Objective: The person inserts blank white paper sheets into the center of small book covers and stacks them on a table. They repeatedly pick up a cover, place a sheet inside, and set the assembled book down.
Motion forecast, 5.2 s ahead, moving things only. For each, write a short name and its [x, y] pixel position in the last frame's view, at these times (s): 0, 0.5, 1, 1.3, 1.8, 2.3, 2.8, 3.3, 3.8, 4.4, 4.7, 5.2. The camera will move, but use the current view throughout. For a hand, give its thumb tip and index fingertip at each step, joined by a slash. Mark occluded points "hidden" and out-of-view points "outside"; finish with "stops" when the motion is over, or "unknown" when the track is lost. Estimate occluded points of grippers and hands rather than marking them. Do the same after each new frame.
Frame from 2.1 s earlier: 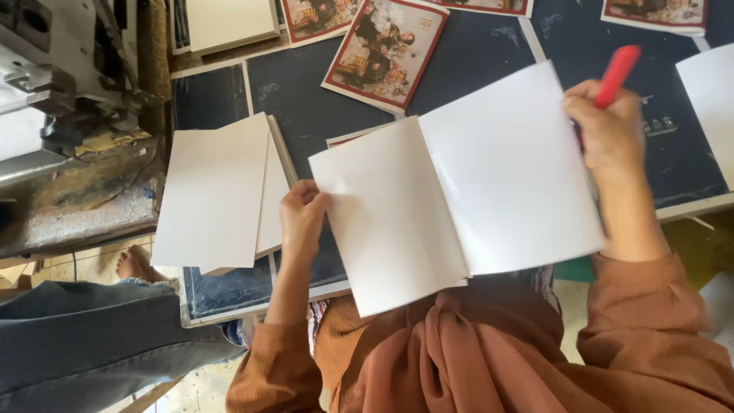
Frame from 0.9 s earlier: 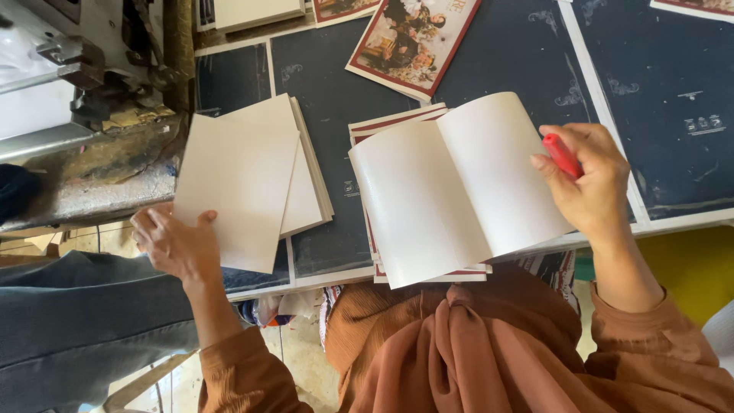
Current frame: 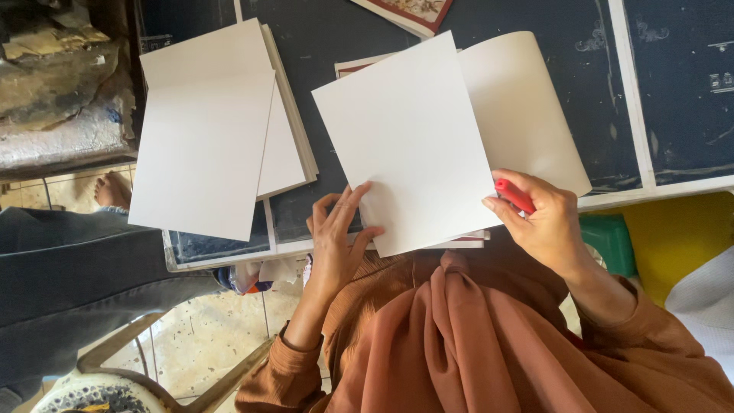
red utility knife: [516, 197] [508, 206] [520, 250] [508, 247] [479, 237] [494, 206] [447, 14] [454, 131] [460, 198] [673, 141] [686, 132] [573, 175]
red-bordered photo cover: [499, 132] [499, 132] [489, 134] [484, 132] [415, 146] [414, 156] [414, 168] [414, 168] hidden hidden hidden hidden
red-bordered photo cover: hidden outside outside outside outside outside outside [380, 55] [459, 143] [483, 124] [494, 134] [494, 134]
blank white sheet: [203, 158] [203, 158] [203, 158] [203, 158] [203, 158] [203, 158] [203, 158] [203, 158] [203, 158] [203, 158] [203, 158] [214, 97]
left hand: [382, 231]/[366, 187] [385, 233]/[370, 188] [377, 215]/[369, 174] [379, 209]/[373, 170] [382, 226]/[343, 149] [381, 226]/[365, 166] [379, 220]/[365, 161] [328, 165]/[348, 144] [408, 210]/[405, 200] [364, 210]/[367, 207] [236, 170]/[188, 150] [223, 201]/[205, 210]
right hand: [487, 196]/[492, 176] [488, 195]/[489, 180] [491, 255]/[494, 249] [487, 248]/[513, 249] [444, 249]/[436, 216] [475, 203]/[458, 180] [439, 11]/outside [449, 138]/[446, 135] [417, 223]/[423, 221] [637, 132]/[637, 130] [641, 131]/[650, 126] [533, 184]/[534, 166]

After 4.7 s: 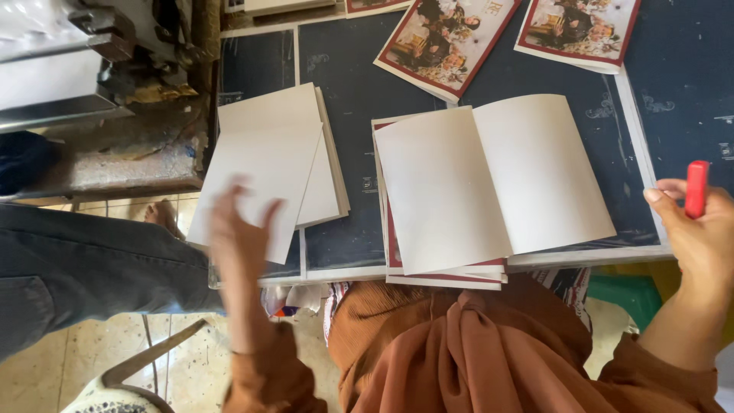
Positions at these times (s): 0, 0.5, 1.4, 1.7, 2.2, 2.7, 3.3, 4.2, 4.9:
red utility knife: [696, 193] [581, 224] [522, 224] [535, 233] [547, 278] [510, 265] [490, 261] [495, 95] [477, 209]
red-bordered photo cover: [491, 181] [491, 181] [491, 181] [491, 181] [509, 166] [448, 174] [434, 185] [443, 189] [443, 189]
red-bordered photo cover: [447, 40] [447, 40] [447, 40] [447, 40] [447, 40] [447, 40] [447, 40] [437, 47] [440, 162]
blank white sheet: [255, 187] [278, 141] [439, 180] [440, 183] [441, 190] hidden hidden hidden hidden
left hand: [282, 201]/[247, 182] [273, 223]/[258, 229] [410, 245]/[397, 205] [410, 246]/[399, 205] [404, 241]/[397, 205] [397, 225]/[381, 184] [405, 245]/[382, 187] [397, 243]/[395, 197] [385, 216]/[398, 203]
right hand: [653, 190]/[661, 186] [544, 229]/[545, 213] [498, 220]/[510, 202] [506, 223]/[514, 207] [521, 294]/[531, 289] [467, 280]/[471, 248] [450, 297]/[434, 252] [463, 100]/[475, 69] [447, 232]/[451, 226]

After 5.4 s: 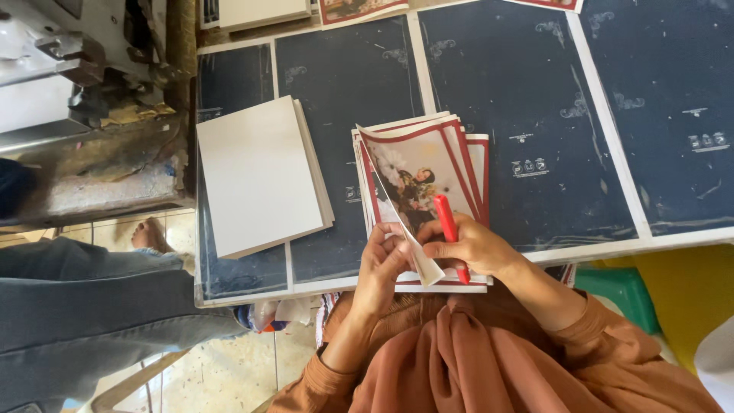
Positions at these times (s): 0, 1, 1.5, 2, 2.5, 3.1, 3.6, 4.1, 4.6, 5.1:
red utility knife: [451, 234] [675, 208] [525, 247] [533, 231] [515, 247] [503, 255] [547, 281] [474, 273] [506, 240] [455, 72]
red-bordered photo cover: [415, 189] [501, 177] [501, 177] [501, 177] [501, 177] [501, 177] [493, 182] [407, 181] [413, 191] [467, 143]
blank white sheet: [259, 177] [261, 175] [416, 155] [441, 177] [437, 188] [435, 194] [422, 193] hidden hidden hidden
left hand: [405, 244]/[403, 230] [251, 206]/[202, 203] [350, 247]/[330, 226] [406, 252]/[400, 220] [408, 255]/[402, 225] [410, 261]/[404, 218] [393, 254]/[393, 225] [389, 252]/[355, 195] [388, 251]/[378, 212] [381, 244]/[374, 210]
right hand: [415, 249]/[411, 243] [643, 193]/[642, 188] [488, 261]/[495, 214] [505, 234]/[514, 210] [501, 234]/[495, 210] [495, 254]/[471, 227] [520, 279]/[522, 266] [435, 295]/[417, 256] [478, 246]/[465, 227] [420, 77]/[433, 46]

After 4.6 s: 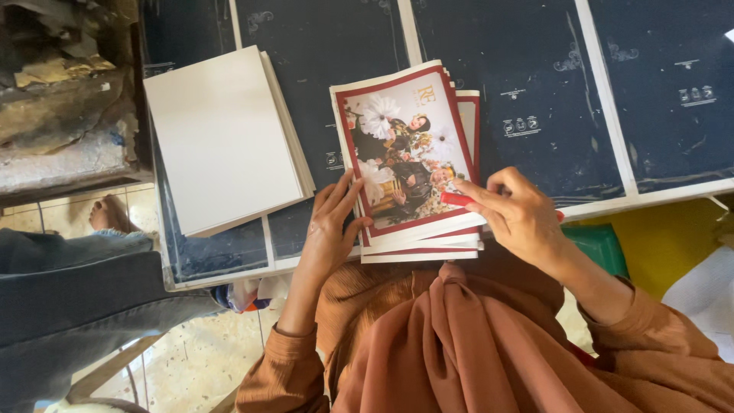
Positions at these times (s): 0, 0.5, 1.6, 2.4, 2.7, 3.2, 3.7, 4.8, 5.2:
red utility knife: [495, 205] [440, 20] outside [451, 185] [442, 188] [446, 197] [624, 151] [489, 194] [518, 189]
red-bordered photo cover: [409, 155] [472, 95] [472, 95] [472, 95] [472, 95] [472, 95] hidden hidden hidden
red-bordered photo cover: hidden hidden [383, 181] [423, 146] [415, 153] [413, 169] [517, 123] stops
blank white sheet: [221, 140] [221, 140] [221, 140] [221, 140] [221, 140] [221, 140] [221, 140] [393, 114] [411, 128]
left hand: [373, 222]/[361, 181] [365, 215]/[356, 179] [324, 207]/[328, 195] [419, 219]/[398, 183] [405, 224]/[408, 213] [402, 230]/[400, 230] [333, 209]/[328, 209] [336, 216]/[301, 188] [365, 222]/[358, 207]
right hand: [466, 213]/[453, 193] [402, 27]/outside [693, 62]/[702, 41] [426, 221]/[435, 214] [414, 220]/[420, 222] [425, 225]/[424, 231] [593, 141]/[596, 138] [458, 205]/[471, 196] [479, 196]/[491, 181]

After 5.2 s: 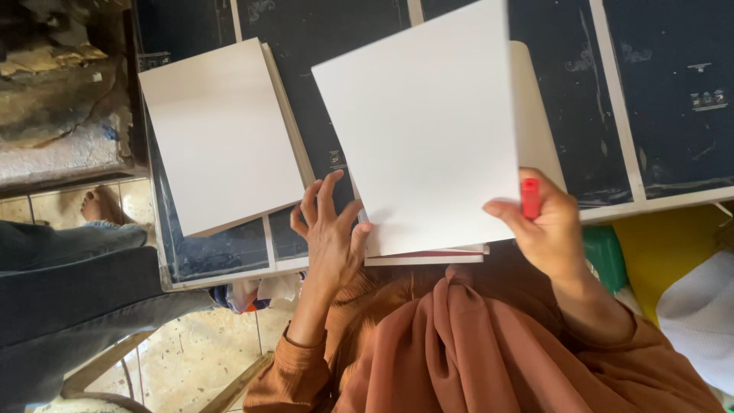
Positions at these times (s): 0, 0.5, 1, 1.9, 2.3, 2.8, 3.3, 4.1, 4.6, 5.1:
red utility knife: [530, 198] [483, 185] [504, 200] [485, 274] [470, 247] [460, 245] [508, 200] outside outside [407, 214]
red-bordered photo cover: [536, 126] [536, 126] [536, 126] [479, 148] [434, 159] [420, 155] [415, 160] [448, 256] stops
red-bordered photo cover: hidden hidden hidden hidden hidden hidden hidden outside outside [384, 128]
blank white sheet: [422, 132] [400, 147] [403, 157] [386, 158] [367, 164] hidden hidden hidden hidden hidden
left hand: [373, 229]/[365, 211] [382, 229]/[361, 214] [380, 229]/[357, 216] [424, 210]/[431, 175] [356, 205]/[353, 177] [391, 243]/[363, 171] [387, 244]/[369, 176] [388, 193]/[375, 184] [384, 182]/[370, 168] [380, 206]/[377, 204]
right hand: [490, 204]/[502, 189] [461, 200]/[483, 174] [461, 204]/[484, 173] [461, 261]/[477, 245] [429, 258]/[416, 232] [421, 285]/[392, 239] [479, 197]/[459, 187] outside outside [402, 215]/[400, 214]

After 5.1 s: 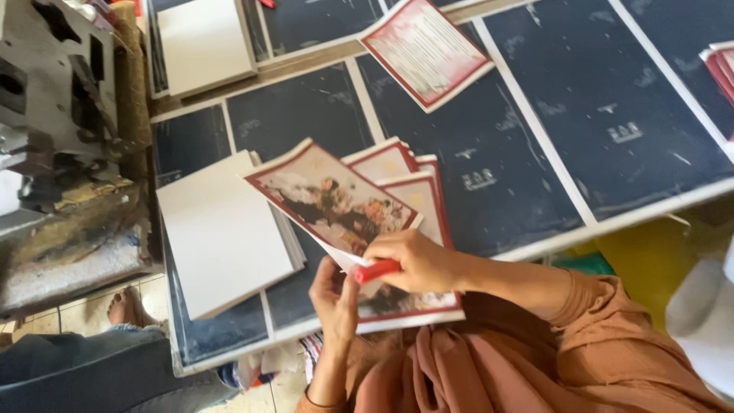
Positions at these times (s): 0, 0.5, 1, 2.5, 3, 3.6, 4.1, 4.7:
red utility knife: [377, 271] [548, 203] [547, 186] [465, 259] [450, 254] [455, 266] [457, 292] [472, 307]
red-bordered photo cover: [335, 206] [423, 217] [427, 207] stops
blank white sheet: [225, 233] [225, 233] [225, 233] [372, 219] [370, 223] [373, 230] [378, 232] [372, 214]
left hand: [354, 267]/[353, 266] [338, 301]/[338, 300] unknown
right hand: [375, 272]/[370, 272] [540, 216]/[542, 225] [534, 193]/[547, 178] [444, 264]/[446, 234] [433, 253]/[439, 232] [453, 262]/[442, 252] [457, 278]/[455, 266] [443, 310]/[441, 289]

